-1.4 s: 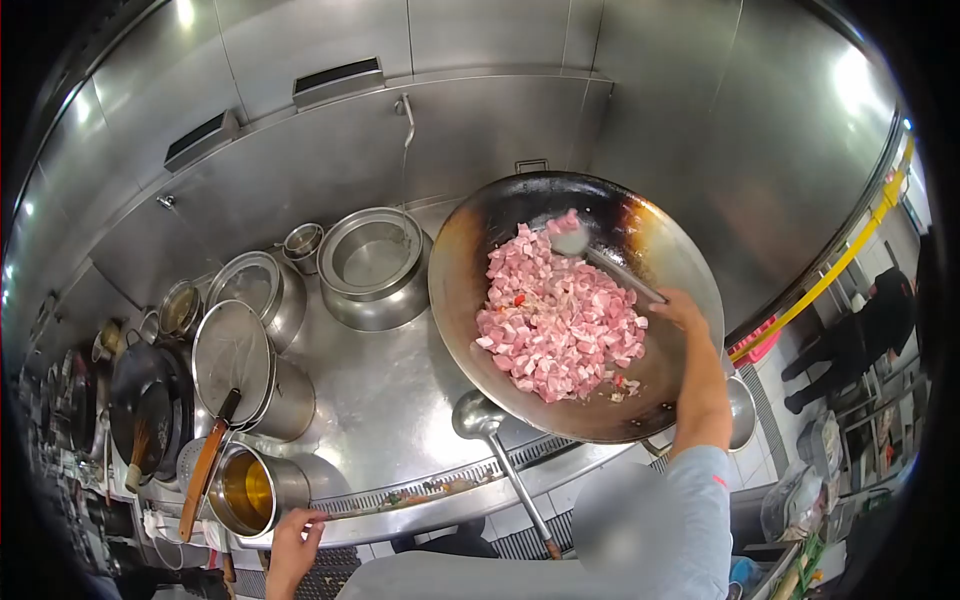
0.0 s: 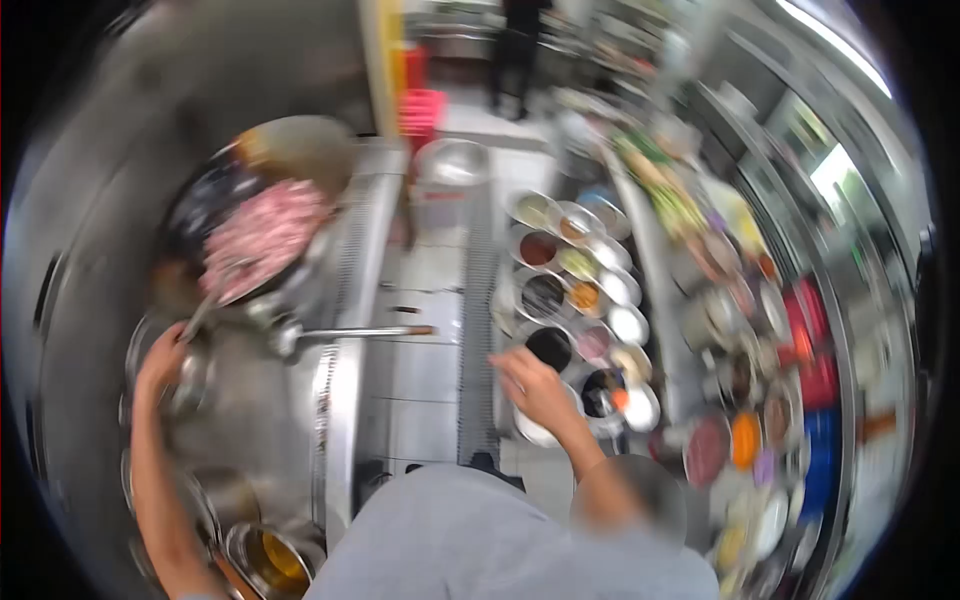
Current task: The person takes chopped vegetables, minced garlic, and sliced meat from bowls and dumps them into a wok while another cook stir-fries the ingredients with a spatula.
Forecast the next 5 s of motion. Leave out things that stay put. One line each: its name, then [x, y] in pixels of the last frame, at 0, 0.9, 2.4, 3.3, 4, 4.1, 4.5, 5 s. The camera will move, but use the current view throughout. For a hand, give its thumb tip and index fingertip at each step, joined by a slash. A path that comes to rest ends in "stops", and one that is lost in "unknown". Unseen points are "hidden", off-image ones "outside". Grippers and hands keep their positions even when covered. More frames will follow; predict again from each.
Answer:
long-handled metal spatula: [202, 312] [223, 302] [277, 242] [279, 172] [270, 184] [283, 184] [249, 198] [269, 195]
pile of diced raw meat: [262, 237] [262, 237] [262, 237] [261, 241] [219, 248] [214, 249] [242, 241] [208, 244]
left hand: [182, 345]/[187, 326] [196, 322]/[197, 316] [288, 296]/[288, 272] [227, 449]/[224, 441] [231, 426]/[230, 415] [228, 439]/[226, 428] [212, 436]/[209, 425] [215, 429]/[213, 418]
right hand: [510, 380]/[501, 362] [606, 403]/[602, 390] [299, 237]/[301, 231] [301, 165]/[307, 165] [324, 142]/[298, 142] [326, 140]/[309, 141] [274, 197]/[270, 193] [319, 161]/[299, 160]

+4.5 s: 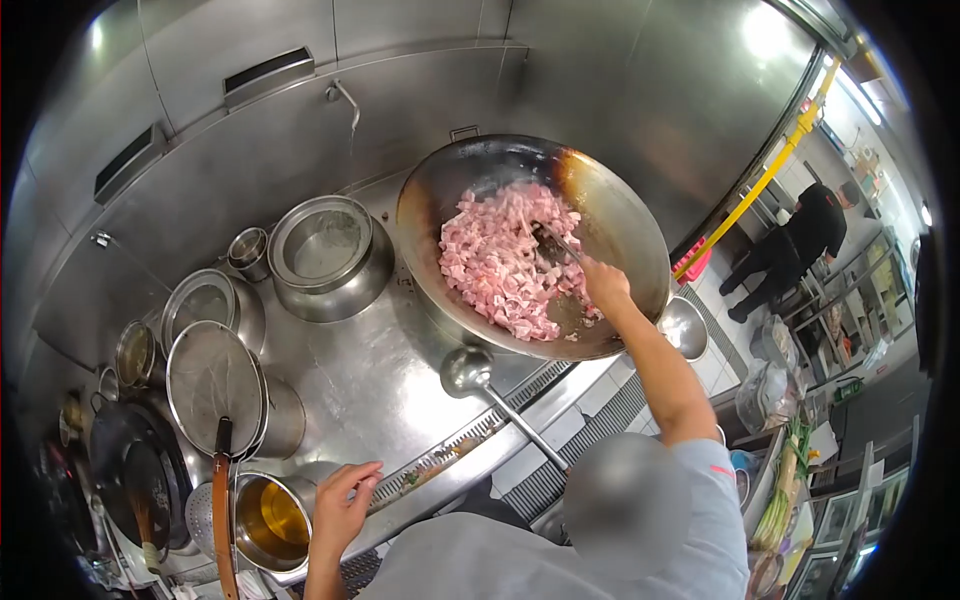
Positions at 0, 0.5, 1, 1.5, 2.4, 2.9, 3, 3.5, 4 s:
long-handled metal spatula: [567, 249] [623, 314] [542, 275] [646, 256] [616, 227] [555, 220] [553, 232] [615, 308] [559, 290]
left hand: [372, 481]/[378, 467] [381, 476]/[388, 463] [377, 471]/[383, 458] [399, 468]/[403, 455] [438, 451]/[443, 439] [400, 490]/[399, 478] [407, 484]/[406, 472] [405, 479]/[412, 466] [395, 502]/[403, 488]
right hand: [591, 278]/[588, 266] [694, 354]/[680, 329] [568, 297]/[561, 286] [694, 279]/[692, 275] [674, 263]/[668, 246] [606, 252]/[599, 240] [606, 264]/[595, 250] [698, 338]/[678, 321] [593, 324]/[593, 308]

